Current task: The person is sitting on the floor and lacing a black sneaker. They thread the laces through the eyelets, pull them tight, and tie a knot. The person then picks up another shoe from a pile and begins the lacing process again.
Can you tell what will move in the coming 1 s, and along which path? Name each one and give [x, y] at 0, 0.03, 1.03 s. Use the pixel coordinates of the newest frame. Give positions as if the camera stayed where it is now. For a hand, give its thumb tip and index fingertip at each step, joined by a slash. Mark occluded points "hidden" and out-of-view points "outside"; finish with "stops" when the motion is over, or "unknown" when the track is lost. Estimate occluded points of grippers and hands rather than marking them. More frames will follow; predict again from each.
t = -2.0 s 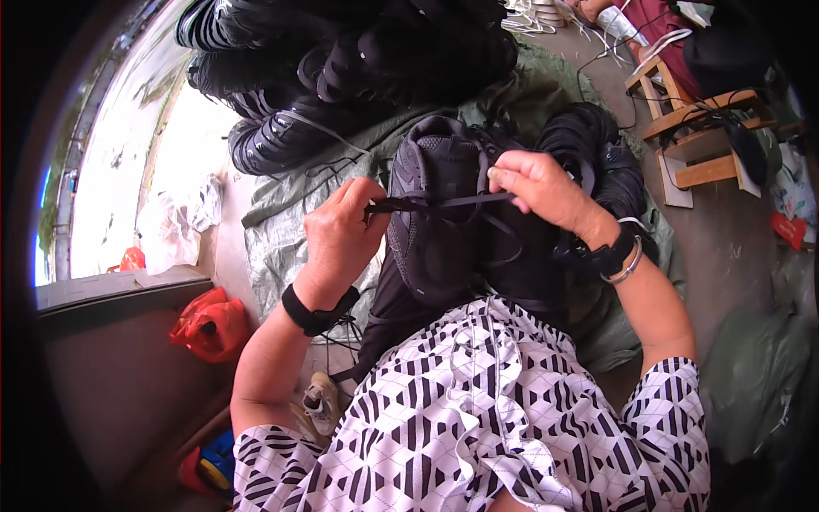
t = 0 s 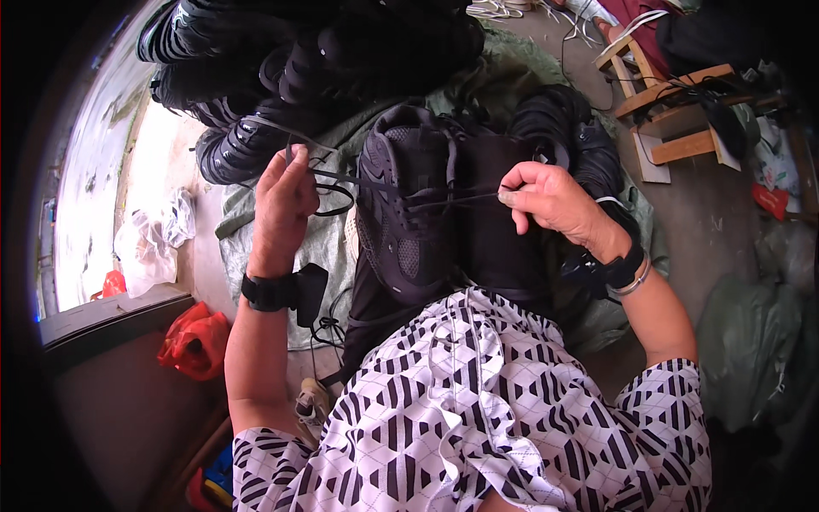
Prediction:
black shoelace: [416, 198] [416, 198] [344, 194]
left hand: [303, 149]/[300, 165] [301, 149]/[298, 164] [171, 190]/[177, 191]
right hand: [505, 196]/[502, 195] [504, 199]/[502, 199] [486, 197]/[491, 210]

